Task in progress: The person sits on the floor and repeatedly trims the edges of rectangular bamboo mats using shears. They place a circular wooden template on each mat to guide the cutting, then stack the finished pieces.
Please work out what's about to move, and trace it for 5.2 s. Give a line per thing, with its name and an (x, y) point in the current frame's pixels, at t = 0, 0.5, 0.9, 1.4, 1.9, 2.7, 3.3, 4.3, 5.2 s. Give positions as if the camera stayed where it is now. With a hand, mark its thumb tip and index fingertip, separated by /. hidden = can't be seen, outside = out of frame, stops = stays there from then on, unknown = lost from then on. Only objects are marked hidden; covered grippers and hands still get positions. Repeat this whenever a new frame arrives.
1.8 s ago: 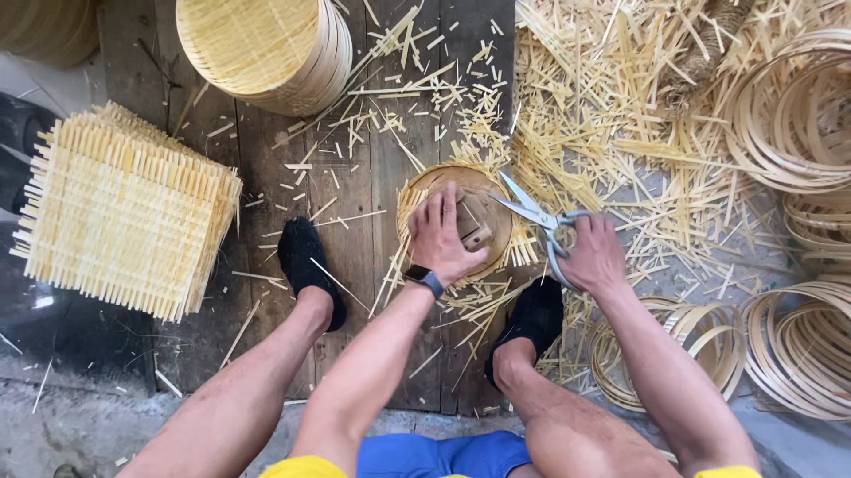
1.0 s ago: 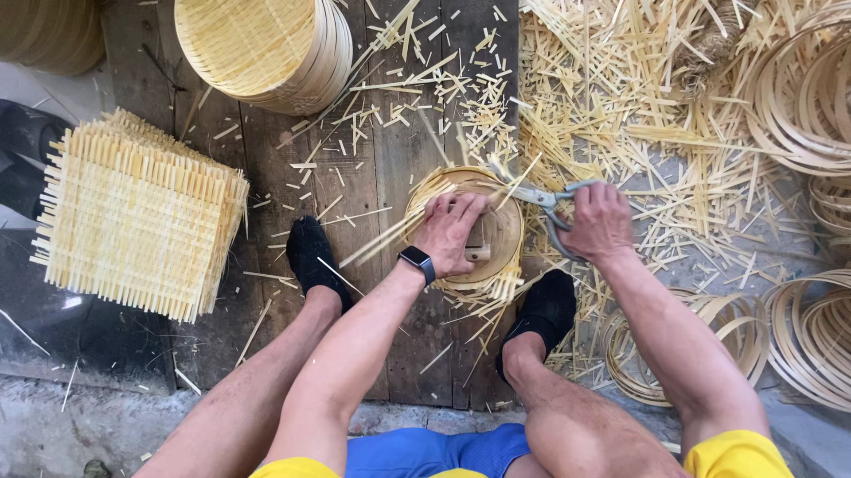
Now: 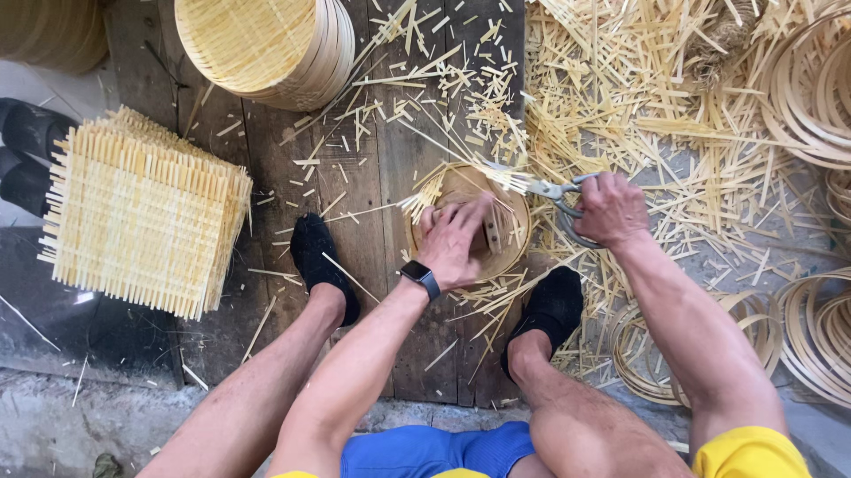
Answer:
large metal shears: (553, 191) (555, 193) (549, 194) (545, 190) (544, 188) (546, 194) (588, 160) (639, 184) (639, 184)
round wooden template with handle: (469, 222) (469, 222) (466, 224) (468, 221) (471, 224) (470, 224) (467, 227) (484, 249) (485, 217)
round woven bamboo tray: (469, 223) (467, 224) (464, 225) (466, 223) (471, 225) (470, 225) (466, 228) (488, 247) (488, 218)
left hand: (476, 254)/(488, 191) (496, 257)/(500, 201) (499, 247)/(454, 192) (491, 252)/(472, 193) (486, 264)/(494, 198) (503, 252)/(488, 187) (492, 253)/(506, 208) (475, 196)/(472, 188) (454, 261)/(456, 255)
right hand: (577, 195)/(592, 190) (568, 200)/(588, 185) (562, 208)/(590, 190) (576, 203)/(591, 185) (569, 205)/(594, 191) (577, 196)/(589, 188) (595, 190)/(619, 195) (526, 228)/(536, 222) (522, 251)/(517, 251)

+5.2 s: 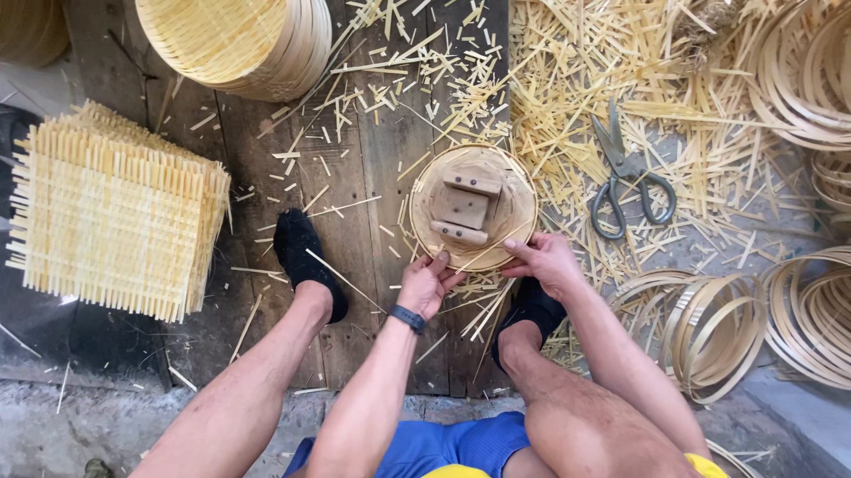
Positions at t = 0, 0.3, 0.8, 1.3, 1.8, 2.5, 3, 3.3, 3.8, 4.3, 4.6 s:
round wooden template with handle: (471, 206) (471, 202) (482, 198) (568, 196) (606, 205) (603, 210) (589, 216) (494, 216) (409, 213) stops
round woven bamboo tray: (473, 208) (473, 205) (470, 196) (432, 202) (410, 192) (143, 9) (159, 7) (140, 12) (140, 12) outside outside
left hand: (440, 252)/(443, 246) (444, 246)/(448, 246) (444, 230)/(443, 192) (371, 163)/(386, 186) (476, 216)/(471, 194) (228, 85)/(235, 60) (244, 79)/(249, 56) (364, 135)/(348, 115) (296, 137)/(277, 128) (184, 42)/(185, 64) (179, 41)/(192, 45)
right hand: (510, 240)/(505, 240) (506, 237)/(504, 241) (494, 208)/(496, 191) (587, 203)/(590, 185) (588, 215)/(669, 178) (591, 214)/(672, 178) (591, 212)/(675, 178) (571, 204)/(543, 168) (506, 192)/(514, 171) outside outside

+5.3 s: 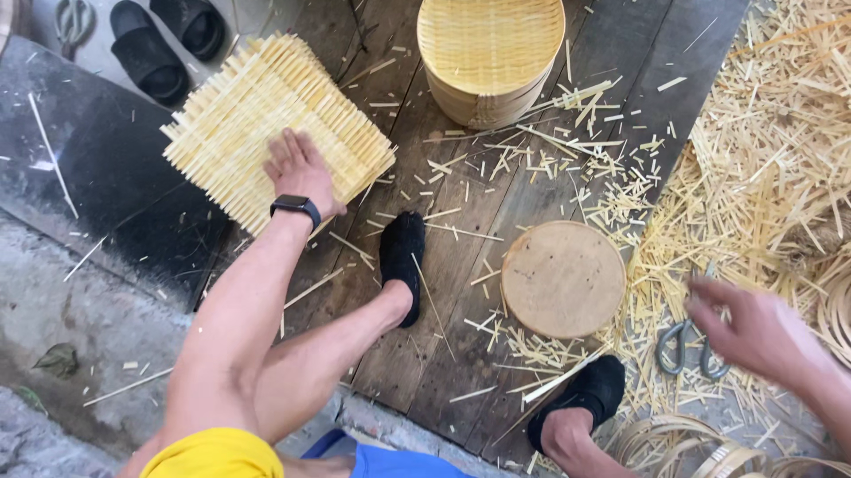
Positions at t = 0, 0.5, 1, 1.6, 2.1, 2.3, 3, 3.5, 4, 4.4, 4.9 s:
square woven bamboo mat: (273, 143) (311, 150) (557, 285) (571, 284) (565, 279) (566, 292) stops
thin bamboo hoop: hidden hidden hidden hidden outside (732, 457) (712, 330) (632, 323) (638, 318) outside (675, 258)
left hand: (351, 202)/(305, 127) (368, 162)/(369, 161) (522, 344)/(536, 319) (480, 261)/(475, 246) (459, 242)/(431, 212) (446, 224)/(413, 196) (604, 273)/(609, 265) (563, 253)/(569, 274) (566, 230)/(572, 237) (676, 289)/(632, 353) (545, 210)/(566, 229)
right hand: (688, 301)/(686, 280) (642, 380)/(637, 369) (589, 310)/(595, 302) (609, 327)/(627, 316) (686, 471)/(695, 469) (684, 439)/(683, 431) outside/(804, 423) (760, 331)/(725, 348) (627, 383)/(634, 364) (662, 375)/(678, 365) (813, 313)/(749, 309)

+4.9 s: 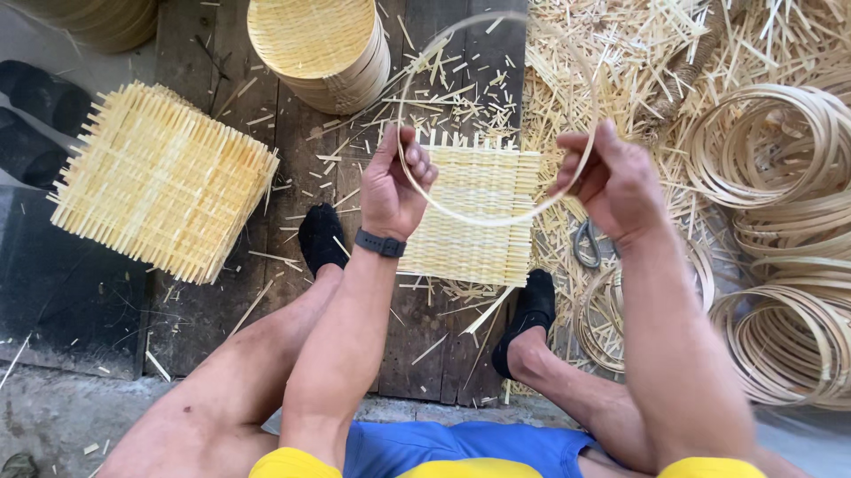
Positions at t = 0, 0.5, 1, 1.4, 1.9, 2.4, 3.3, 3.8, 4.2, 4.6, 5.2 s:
square woven bamboo mat: (464, 212) (464, 212) (464, 212) (464, 212) (464, 212) (464, 212) (470, 179) (462, 184) (465, 195) (447, 217) (455, 221)
thin bamboo hoop: (496, 119) (475, 193) (450, 209) (451, 205) (454, 211) (453, 210) (466, 193) (461, 197) (463, 205) (453, 224) (456, 227)
left hand: (384, 122)/(410, 132) (394, 140)/(406, 159) (396, 204)/(392, 198) (397, 199)/(391, 198) (400, 203)/(394, 203) (401, 202)/(394, 202) (454, 142)/(452, 141) (454, 142)/(452, 141) (456, 150)/(454, 150) (460, 154)/(459, 163) (455, 159)/(446, 172)
right hand: (603, 119)/(567, 138) (554, 160)/(544, 175) (505, 208)/(512, 201) (507, 212)/(512, 207) (507, 213)/(514, 207) (507, 210)/(511, 207) (423, 260)/(430, 212) (428, 249)/(429, 211) (420, 250)/(424, 216) (466, 165)/(469, 153) (489, 174)/(490, 196)

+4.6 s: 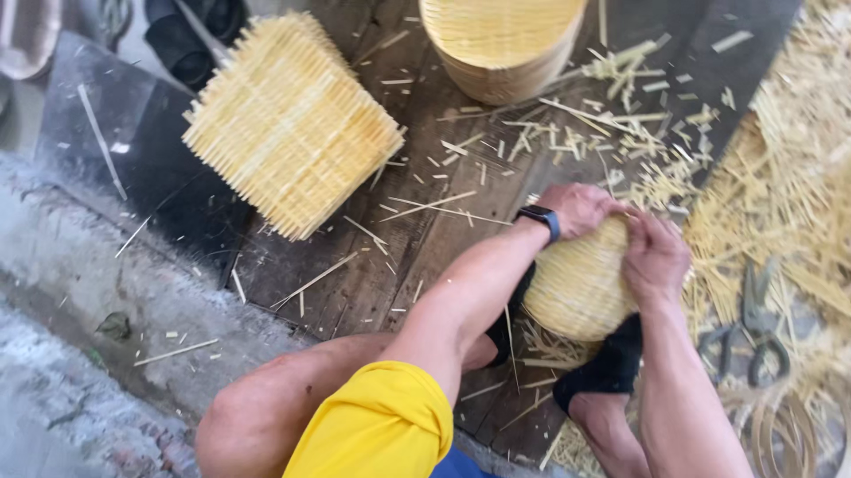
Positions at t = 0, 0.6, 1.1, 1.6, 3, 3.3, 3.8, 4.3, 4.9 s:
large metal shears: (754, 323) (754, 323) (754, 323) (754, 323) (665, 289) (666, 275) (673, 279) stops
round wooden template with handle: hidden hidden hidden (590, 272) (586, 253) (594, 257) (592, 259) (590, 266) (589, 271)
square woven bamboo mat: (581, 272) (581, 271) (584, 261) (596, 281) (590, 256) (597, 262) (593, 261) (593, 266) (593, 271)
left hand: (623, 204)/(616, 210) (612, 202)/(593, 210) (615, 222)/(583, 214) (546, 308)/(569, 301) (605, 281)/(587, 218) (595, 296)/(610, 230) (621, 283)/(588, 217) (615, 295)/(612, 235) (590, 311)/(627, 262)
right hand: (628, 222)/(637, 210) (644, 230)/(631, 251) (699, 233)/(677, 242) (735, 357)/(750, 352) (674, 305)/(691, 308) (678, 297)/(702, 293) (688, 294)/(706, 293) (683, 297)/(709, 288) (687, 291)/(708, 286)

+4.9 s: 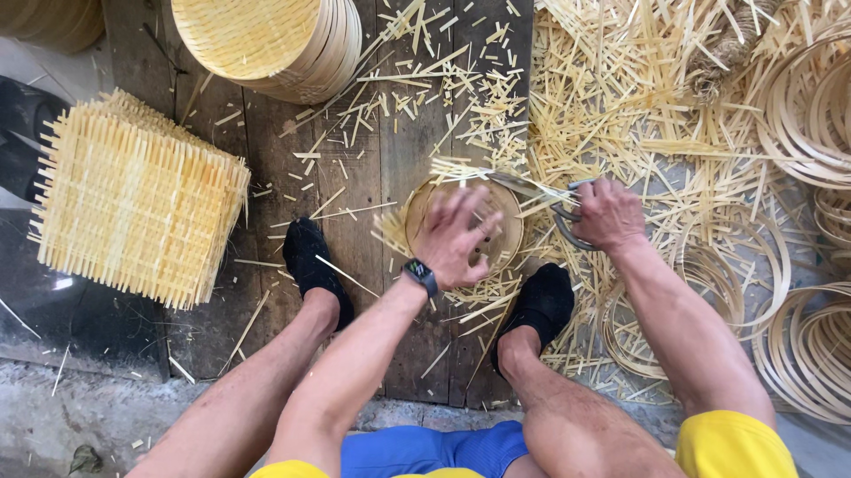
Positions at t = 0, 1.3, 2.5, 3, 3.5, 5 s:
large metal shears: (553, 194) (550, 197) (550, 200) (580, 178) (543, 201) (628, 179)
round wooden template with handle: (464, 228) (463, 223) (463, 231) (462, 229) (462, 228) (445, 188)
square woven bamboo mat: (463, 228) (463, 224) (463, 232) (462, 230) (462, 230) (446, 190)
woven bamboo offcut strip: hidden hidden (538, 269) (538, 269) (538, 269) (638, 135)
left hand: (484, 263)/(488, 207) (465, 258)/(466, 182) (481, 269)/(498, 225) (470, 273)/(497, 237) (465, 278)/(493, 254) (573, 120)/(582, 61)
right hand: (572, 203)/(587, 191) (564, 202)/(588, 194) (570, 208)/(585, 193) (590, 202)/(610, 201) (575, 216)/(587, 208) (640, 203)/(652, 197)

